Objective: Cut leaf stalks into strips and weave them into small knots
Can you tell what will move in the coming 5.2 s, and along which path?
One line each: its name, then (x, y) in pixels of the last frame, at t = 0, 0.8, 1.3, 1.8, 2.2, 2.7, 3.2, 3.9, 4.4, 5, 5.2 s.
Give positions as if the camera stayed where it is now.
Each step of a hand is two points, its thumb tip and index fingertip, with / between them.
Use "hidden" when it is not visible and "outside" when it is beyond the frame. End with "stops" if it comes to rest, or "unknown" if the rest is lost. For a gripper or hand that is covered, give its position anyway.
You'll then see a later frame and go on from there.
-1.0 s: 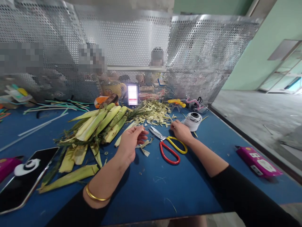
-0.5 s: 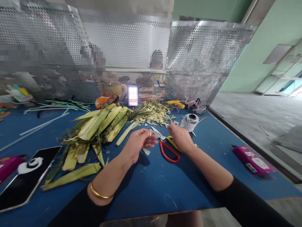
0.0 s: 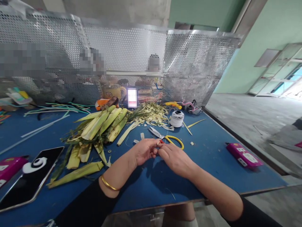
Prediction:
scissors with red and yellow handles: (167, 139) (167, 139) (169, 143) (192, 155) (181, 146) (183, 148) (189, 149) stops
woven leaf strip knot: (159, 145) (150, 142) (149, 142) (148, 143) (149, 143) (152, 143) (151, 142) (147, 142) (150, 141) (151, 138) (144, 144)
left hand: (160, 141)/(161, 143) (153, 135)/(153, 138) (151, 133)/(151, 135) (151, 133)/(151, 135) (152, 134)/(153, 137) (157, 136)/(156, 140) (157, 135)/(154, 140) (153, 129)/(150, 133) (156, 130)/(155, 135) (153, 129)/(156, 136) (146, 128)/(149, 131)
right hand: (159, 154)/(160, 158) (175, 119)/(182, 112) (178, 151)/(171, 140) (187, 156)/(181, 150) (172, 139)/(173, 145) (183, 150)/(183, 144) (154, 143)/(156, 145) (181, 135)/(180, 136) (152, 136)/(152, 138) (156, 133)/(157, 137) (161, 130)/(162, 134)

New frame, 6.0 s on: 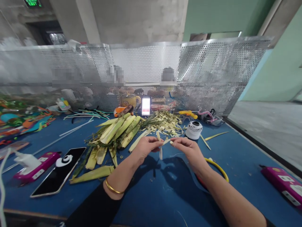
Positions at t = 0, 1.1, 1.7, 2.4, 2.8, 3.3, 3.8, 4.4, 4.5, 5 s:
woven leaf strip knot: (162, 144) (170, 151) (171, 149) (170, 148) (170, 149) (171, 151) (170, 150) stops
left hand: (165, 143)/(164, 144) (166, 137)/(172, 153) (173, 147)/(172, 150) (169, 149)/(172, 149) (169, 151)/(173, 151) (169, 153)/(174, 154) (170, 153)/(173, 154) (173, 150)/(171, 147) (172, 149)/(171, 147) (170, 147)/(169, 146)
right hand: (171, 143)/(173, 146) (175, 145)/(178, 149) (175, 145)/(177, 149) (178, 141)/(178, 143) (172, 148)/(173, 152) (170, 149)/(174, 152) (170, 149)/(174, 152) (173, 145)/(172, 148) (175, 142)/(175, 145) (171, 146)/(172, 149)

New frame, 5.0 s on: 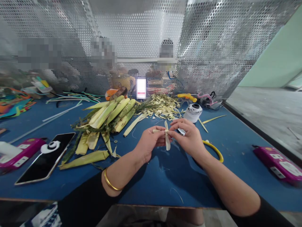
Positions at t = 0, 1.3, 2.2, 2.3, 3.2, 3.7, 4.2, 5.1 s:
left hand: (167, 131)/(167, 130) (170, 129)/(171, 132) (173, 133)/(171, 131) (173, 132)/(171, 132) (167, 132)/(164, 131) (167, 131)/(167, 134) (169, 134)/(166, 137) (164, 131)/(165, 136)
right hand: (168, 130)/(169, 133) (169, 133)/(168, 137) (171, 128)/(176, 119) (171, 128)/(175, 120) (170, 130)/(165, 132) (172, 131)/(168, 135) (172, 131)/(167, 136) (182, 134)/(180, 136)

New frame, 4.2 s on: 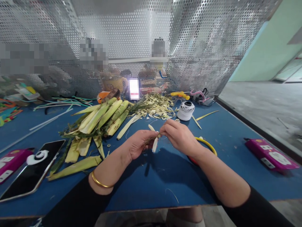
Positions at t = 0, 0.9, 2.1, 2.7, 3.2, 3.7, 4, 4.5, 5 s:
woven leaf strip knot: (157, 136) (156, 133) (149, 129) (157, 134) (159, 138) (158, 131) (155, 130) (162, 134) (154, 131)
left hand: (162, 134)/(159, 138) (157, 131)/(158, 136) (151, 127)/(153, 129) (158, 131)/(158, 134) (164, 137)/(162, 141) (160, 129)/(159, 130) (156, 130)/(156, 133) (165, 136)/(164, 136) (157, 132)/(156, 132)
right hand: (164, 131)/(160, 136) (176, 132)/(174, 135) (171, 127)/(172, 130) (163, 133)/(165, 136) (165, 131)/(164, 136) (158, 132)/(162, 136) (160, 133)/(160, 138) (162, 131)/(165, 134) (162, 133)/(161, 138)

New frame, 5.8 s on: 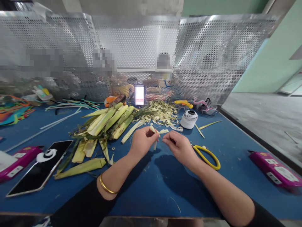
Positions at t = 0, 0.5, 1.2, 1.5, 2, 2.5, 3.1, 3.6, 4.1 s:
woven leaf strip knot: (158, 134) (163, 138) (165, 144) (158, 134) (165, 144) (164, 153) (159, 154) (162, 155) (159, 156)
left hand: (160, 135)/(159, 135) (165, 138)/(163, 138) (169, 146)/(167, 145) (160, 135)/(159, 136) (159, 146)/(160, 148) (162, 149)/(163, 149) (160, 144)/(154, 150) stops
right hand: (164, 139)/(164, 144) (164, 140)/(167, 142) (165, 139)/(168, 143) (162, 138)/(165, 143) (167, 140)/(168, 143) (168, 144)/(167, 147) (165, 146)/(165, 149) (164, 147)/(163, 150) (162, 151)/(162, 156)

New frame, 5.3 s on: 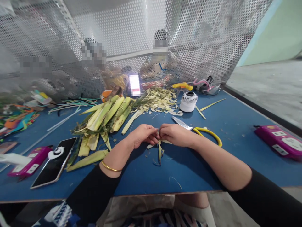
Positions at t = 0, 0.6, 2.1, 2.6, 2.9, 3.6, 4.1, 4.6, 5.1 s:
left hand: (162, 129)/(158, 136) (161, 137)/(160, 135) (163, 134)/(162, 137) (164, 136)/(164, 139) (164, 134)/(162, 136) (163, 131)/(161, 133) (164, 131)/(160, 132) (163, 132)/(161, 132) (163, 134)/(161, 133)
right hand: (162, 137)/(162, 141) (163, 137)/(163, 141) (168, 133)/(169, 136) (162, 127)/(164, 132) (165, 124)/(163, 123) (161, 136)/(163, 137) (162, 133)/(164, 136) (164, 135)/(165, 139) (168, 127)/(161, 119)

